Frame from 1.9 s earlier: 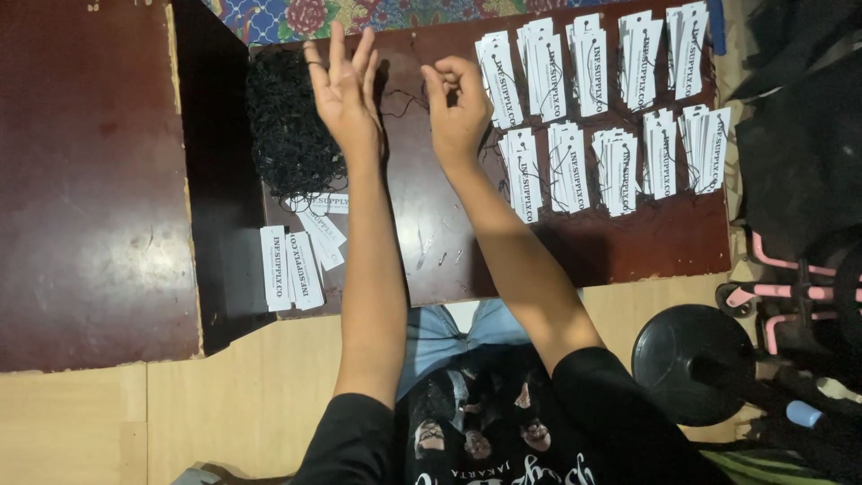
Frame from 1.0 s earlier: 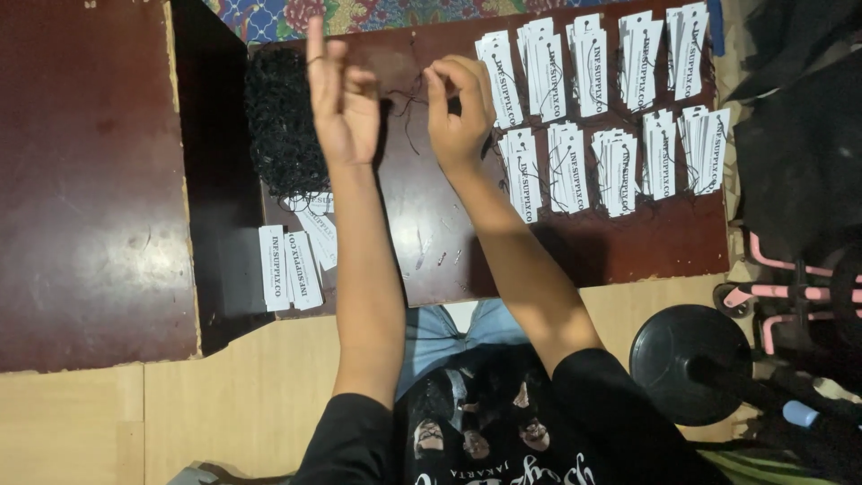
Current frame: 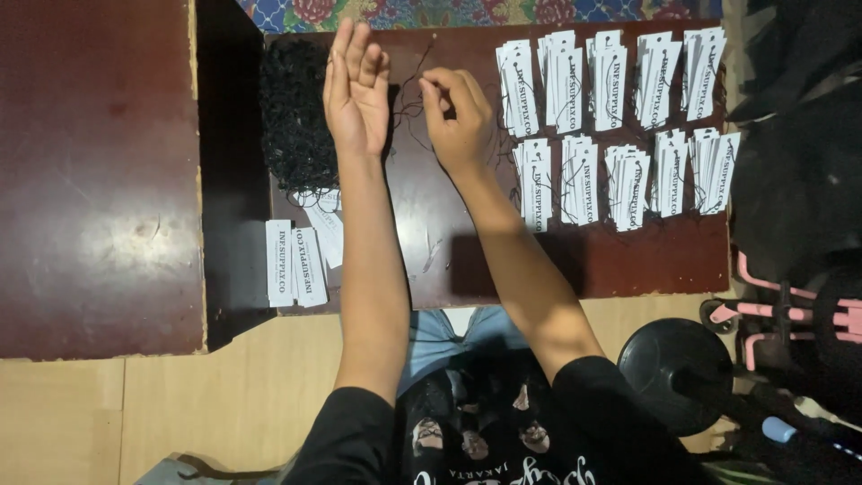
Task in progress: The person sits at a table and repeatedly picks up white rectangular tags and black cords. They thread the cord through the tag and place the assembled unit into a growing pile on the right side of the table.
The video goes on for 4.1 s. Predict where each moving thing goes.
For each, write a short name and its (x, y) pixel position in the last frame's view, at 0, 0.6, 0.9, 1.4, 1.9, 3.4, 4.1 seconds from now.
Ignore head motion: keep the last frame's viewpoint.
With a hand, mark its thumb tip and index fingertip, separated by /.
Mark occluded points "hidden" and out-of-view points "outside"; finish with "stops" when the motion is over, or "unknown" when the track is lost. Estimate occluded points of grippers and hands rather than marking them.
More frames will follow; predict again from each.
white printed tag: (322, 198) (322, 198) (322, 198) (322, 198) (322, 198) (446, 70) (431, 76)
thin black cord: (407, 82) (391, 76) (393, 75) (431, 77) (422, 73) (417, 63) (411, 71)
left hand: (337, 55)/(347, 22) (353, 70)/(347, 65) (354, 72)/(342, 64) (434, 85)/(435, 56) (423, 76)/(361, 134) (409, 70)/(420, 65) (405, 70)/(418, 65)
right hand: (428, 80)/(424, 78) (423, 80)/(418, 80) (424, 78)/(426, 75) (439, 68)/(434, 73) (338, 159)/(351, 149) (440, 67)/(445, 68) (436, 75)/(423, 62)

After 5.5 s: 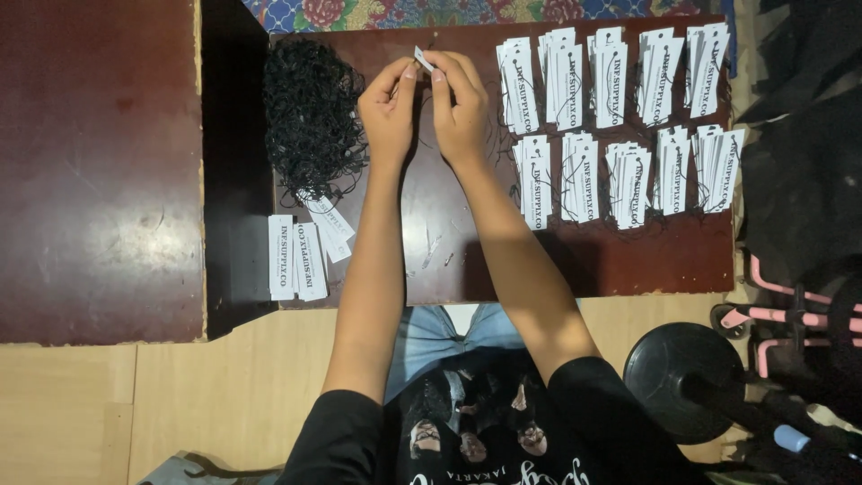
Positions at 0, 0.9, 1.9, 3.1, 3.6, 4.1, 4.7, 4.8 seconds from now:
white printed tag: (431, 67) (438, 85) (381, 85) (787, 175) (728, 167) stops
thin black cord: (418, 70) (423, 72) (374, 89) (779, 190) (728, 179) hidden hidden hidden
left hand: (410, 70)/(421, 61) (415, 76)/(429, 76) (348, 69)/(354, 61) (367, 60)/(384, 59) (375, 60)/(389, 60) (374, 62)/(389, 60) (304, 79)/(341, 75) (308, 79)/(346, 72)
right hand: (439, 70)/(424, 54) (432, 73)/(426, 66) (416, 98)/(412, 87) (758, 210)/(772, 207) (722, 191)/(730, 182) (723, 189)/(732, 183) (444, 128)/(439, 114) (418, 106)/(416, 86)

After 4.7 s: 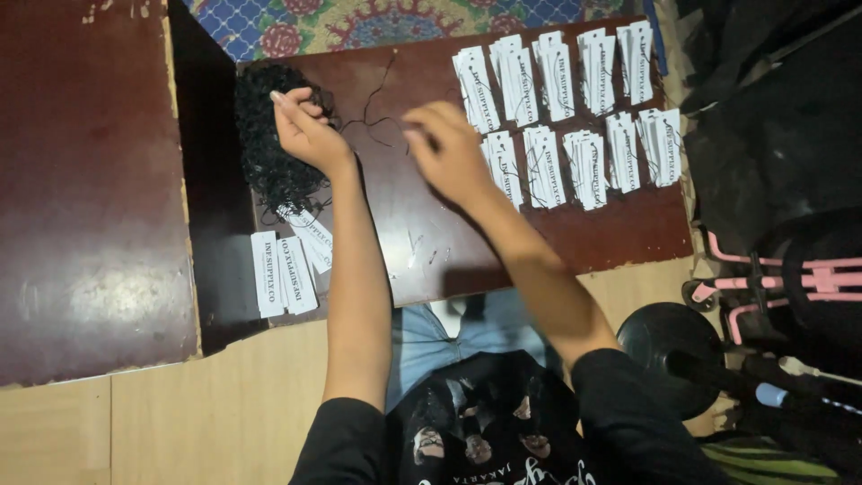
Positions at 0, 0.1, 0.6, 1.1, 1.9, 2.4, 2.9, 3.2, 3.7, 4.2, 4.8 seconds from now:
white printed tag: (310, 228) (310, 228) (310, 228) (310, 228) (310, 228) (310, 228) (310, 228) (310, 228) (310, 228) (306, 227) (320, 188)
thin black cord: (369, 119) (369, 119) (373, 102) (388, 91) (387, 93) (383, 94) (396, 88) (387, 93) (405, 87) (409, 93) (405, 95)
left hand: (278, 99)/(313, 93) (282, 98)/(316, 91) (334, 79)/(331, 63) (373, 90)/(364, 69) (379, 82)/(382, 96) (377, 80)/(377, 106) (346, 78)/(371, 93) (310, 83)/(333, 97) (401, 96)/(403, 73) (401, 94)/(416, 81) (398, 93)/(412, 76)
right hand: (415, 133)/(408, 120) (387, 117)/(384, 99) (387, 118)/(367, 109) (408, 92)/(400, 91) (393, 94)/(380, 93) (387, 100)/(382, 97) (405, 89)/(399, 88) (410, 89)/(404, 89) (322, 157)/(329, 171) (341, 236)/(333, 242) (358, 191)/(354, 183)

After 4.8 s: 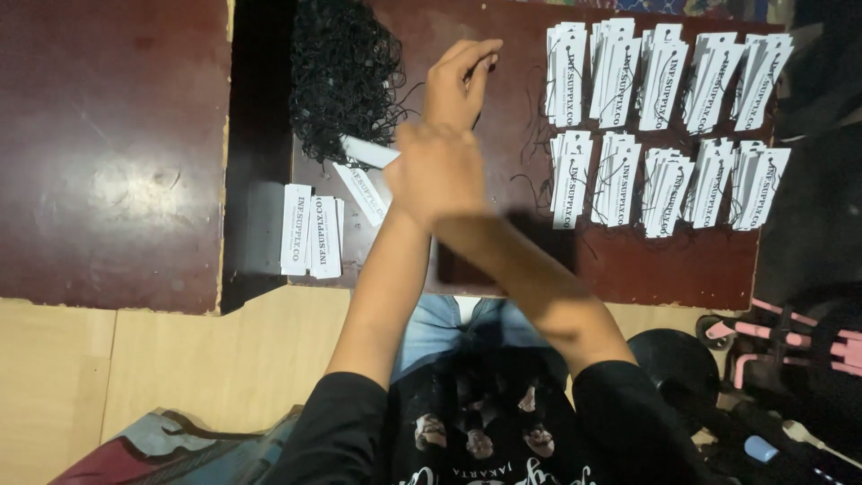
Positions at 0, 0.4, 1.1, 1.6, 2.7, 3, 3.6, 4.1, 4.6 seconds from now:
white printed tag: (373, 154) (472, 56) (491, 45) (514, 44) (495, 56) (497, 60) (498, 57) (504, 54) (510, 53)
thin black cord: (490, 67) (483, 74) (472, 84) (473, 81) (473, 82) (473, 76) (475, 92) stops
left hand: (480, 62)/(502, 46) (476, 70)/(484, 50) (469, 44)/(473, 21) (469, 43)/(468, 28) (472, 40)/(477, 49) (473, 42)/(471, 72) (479, 47)/(484, 48) stops
right hand: (413, 166)/(411, 156) (518, 40)/(508, 23) (499, 69)/(501, 65) (500, 57)/(511, 57) (495, 84)/(488, 59) (482, 69)/(490, 65) (488, 61)/(488, 39) (494, 57)/(493, 35) (501, 61)/(496, 40)

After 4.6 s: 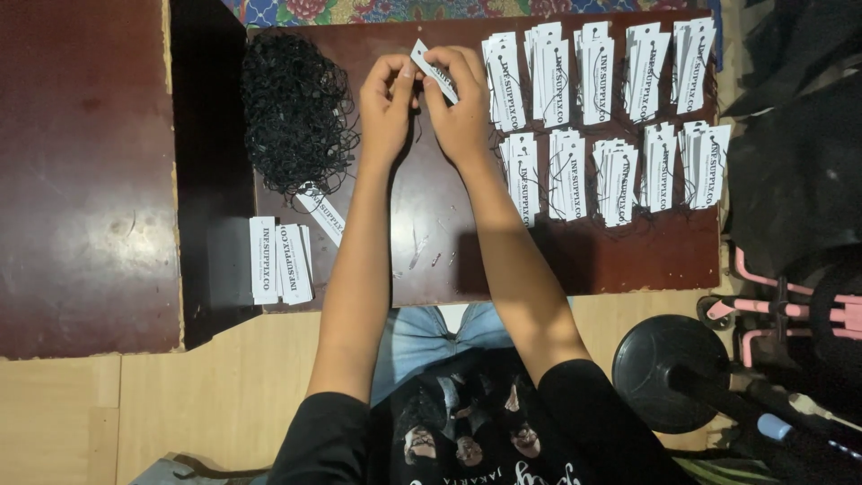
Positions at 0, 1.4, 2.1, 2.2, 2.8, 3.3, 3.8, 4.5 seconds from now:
white printed tag: (434, 71) (437, 76) (427, 84) (422, 81) (429, 81) (431, 81) (410, 83) (388, 74)
thin black cord: (416, 108) (423, 86) (411, 85) (411, 86) (414, 93) (416, 98) (417, 109) (379, 92)
left hand: (410, 66)/(418, 74) (417, 76)/(431, 69) (399, 67)/(414, 76) (404, 70)/(419, 72) (407, 71)/(418, 68) (412, 73)/(422, 67) (382, 61)/(389, 63) (355, 58)/(360, 55)
right hand: (433, 78)/(424, 60) (431, 69)/(425, 62) (418, 75)/(415, 63) (418, 76)/(417, 62) (421, 77)/(417, 61) (430, 70)/(420, 65) (433, 82)/(427, 91) (399, 99)/(399, 82)

